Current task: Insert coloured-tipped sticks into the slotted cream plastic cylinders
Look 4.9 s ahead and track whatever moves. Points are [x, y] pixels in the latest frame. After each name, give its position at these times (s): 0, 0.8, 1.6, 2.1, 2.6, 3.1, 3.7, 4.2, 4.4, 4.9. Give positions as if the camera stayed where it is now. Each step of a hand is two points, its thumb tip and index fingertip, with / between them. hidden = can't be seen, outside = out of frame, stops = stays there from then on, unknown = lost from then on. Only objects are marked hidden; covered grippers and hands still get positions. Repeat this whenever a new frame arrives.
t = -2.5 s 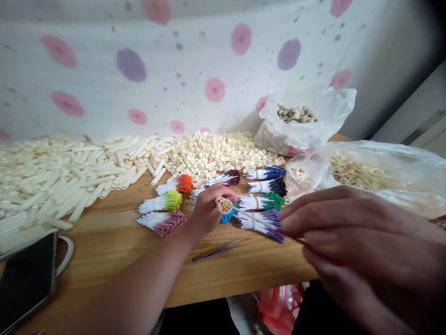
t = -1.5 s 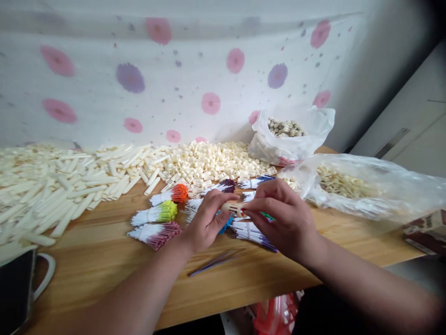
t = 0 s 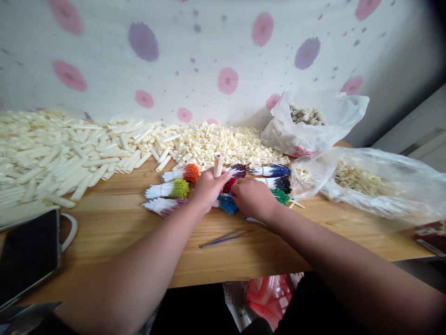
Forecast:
slotted cream plastic cylinder: [218, 167] [227, 173] [240, 188] [237, 192] [242, 194] [253, 189] [254, 188] [253, 185] [254, 179] [264, 229]
light-blue-tipped stick: hidden [249, 191] [255, 200] [311, 214] [265, 195] [267, 190] [262, 188] [260, 186] hidden hidden
left hand: [232, 173]/[228, 178] [234, 179]/[232, 182] [256, 198]/[251, 205] [246, 190]/[248, 188] [252, 194]/[251, 188] [250, 192]/[254, 182] [249, 190]/[249, 182] [248, 187]/[246, 181] [248, 186]/[247, 188] [265, 223]/[272, 226]
right hand: [236, 194]/[235, 195] [257, 189]/[257, 193] [266, 192]/[262, 192] [324, 241]/[317, 222] [273, 202]/[270, 202] [279, 193]/[273, 194] [276, 191]/[274, 197] [278, 190]/[273, 188] [290, 191]/[281, 190] [283, 214]/[285, 218]

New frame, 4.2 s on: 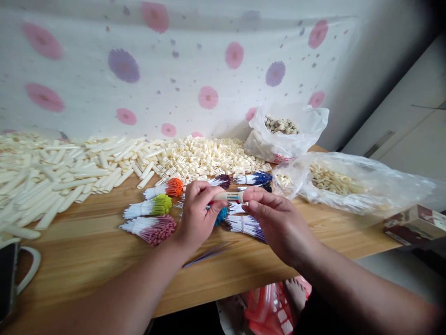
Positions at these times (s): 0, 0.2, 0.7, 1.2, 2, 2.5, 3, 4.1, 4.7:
slotted cream plastic cylinder: [231, 196] [232, 190] [246, 239] [249, 240] [220, 198] [214, 205] [220, 213] [233, 205] [237, 205]
purple-tipped stick: hidden hidden hidden [280, 211] [245, 204] [243, 207] [261, 235] [245, 207] [247, 204]
left hand: [226, 199]/[225, 192] [226, 197]/[227, 199] [247, 233]/[252, 236] [242, 233]/[249, 237] [240, 212]/[238, 219] [233, 204]/[234, 203] [231, 207]/[234, 213] [232, 211]/[232, 202] [235, 209]/[234, 206]
right hand: [250, 200]/[246, 198] [264, 199]/[256, 199] [265, 221]/[268, 225] [288, 206]/[288, 212] [251, 202]/[249, 199] [262, 203]/[256, 201] [270, 251]/[254, 244] [252, 206]/[247, 212] [261, 204]/[252, 204]

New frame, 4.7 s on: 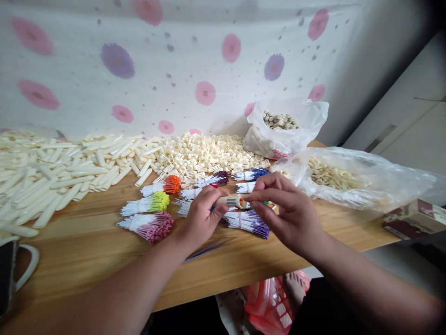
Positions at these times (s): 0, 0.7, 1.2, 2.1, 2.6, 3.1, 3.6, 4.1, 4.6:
slotted cream plastic cylinder: [233, 201] [215, 199] [217, 205] [224, 206] [217, 195] [220, 205] [224, 211] [216, 193] [229, 212]
blue-purple tweezers: [205, 251] [203, 255] hidden [277, 222] [273, 211] [339, 228] [281, 235] [226, 257] [211, 254]
left hand: [230, 205]/[230, 202] [230, 204]/[222, 212] [233, 210]/[223, 217] [231, 206]/[226, 210] [230, 202]/[222, 210] [236, 213]/[226, 219] [238, 223]/[228, 226] [229, 203]/[222, 212] [232, 212]/[238, 209]
right hand: [256, 200]/[247, 200] [216, 250]/[217, 251] [271, 227]/[276, 227] [244, 217]/[239, 217] [257, 232]/[255, 236] [277, 220]/[277, 217] [252, 227]/[241, 230] [244, 257]/[240, 260] [264, 202]/[263, 206]

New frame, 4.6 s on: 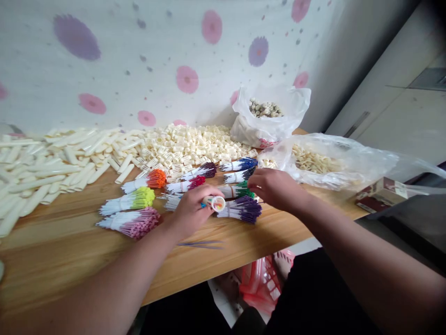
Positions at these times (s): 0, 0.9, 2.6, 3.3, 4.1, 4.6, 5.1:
slotted cream plastic cylinder: [215, 203] [205, 191] [203, 196] [209, 193] [211, 188] [206, 182] [206, 184]
green-tipped stick: hidden [242, 200] hidden [216, 195] [212, 188] hidden hidden
left hand: [218, 202]/[224, 199] [221, 200]/[224, 198] [214, 194]/[214, 197] [214, 206]/[216, 185] [208, 194]/[208, 185] [210, 188]/[207, 191] [212, 188]/[204, 195]
right hand: [250, 190]/[249, 194] [269, 189]/[264, 195] unknown

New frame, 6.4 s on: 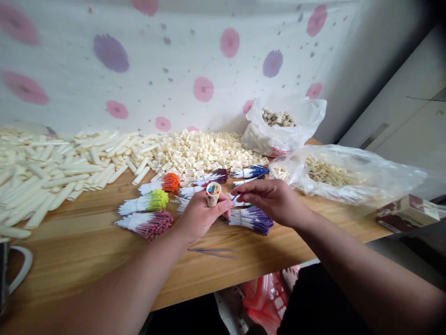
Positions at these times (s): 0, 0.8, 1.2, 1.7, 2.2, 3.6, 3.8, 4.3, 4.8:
slotted cream plastic cylinder: [213, 194] [217, 200] [218, 203] [223, 199] [228, 199] [221, 184] [222, 184] [223, 184] [220, 181]
black-tipped stick: [236, 197] [272, 206] [249, 217] [237, 203] [235, 202] hidden hidden hidden hidden
left hand: [233, 202]/[230, 215] [225, 198]/[225, 200] [226, 199]/[228, 202] [227, 210]/[230, 189] [225, 205]/[227, 191] [217, 187]/[218, 186] [219, 187]/[219, 187] [218, 187]/[221, 187] [215, 186]/[218, 187]
right hand: [242, 197]/[233, 194] [293, 228]/[281, 220] [257, 225]/[242, 232] [246, 209]/[238, 207] [247, 199]/[244, 203] [266, 168]/[268, 165] [265, 169]/[267, 165] [267, 166]/[268, 164] [267, 163]/[267, 164]

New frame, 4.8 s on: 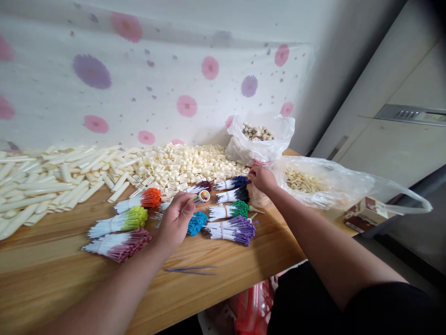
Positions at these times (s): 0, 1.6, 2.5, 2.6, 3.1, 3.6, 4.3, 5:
slotted cream plastic cylinder: [201, 196] [195, 212] [197, 208] [200, 209] [205, 208] [205, 209] [206, 205] [203, 197]
dark-blue-tipped stick: [247, 176] [234, 239] [208, 213] [211, 213] [214, 210] [209, 210] [209, 206] hidden
left hand: [194, 202]/[199, 202] [201, 210]/[205, 209] [197, 206]/[199, 203] [198, 207]/[200, 204] [200, 217]/[208, 202] [203, 215]/[204, 205] [204, 210]/[202, 204] [196, 204]/[200, 205]
right hand: [249, 175]/[250, 176] [246, 256]/[239, 249] [223, 223]/[210, 219] [227, 223]/[213, 218] [226, 216]/[213, 213] [220, 210]/[217, 214] [226, 216]/[212, 212] [261, 176]/[257, 175]

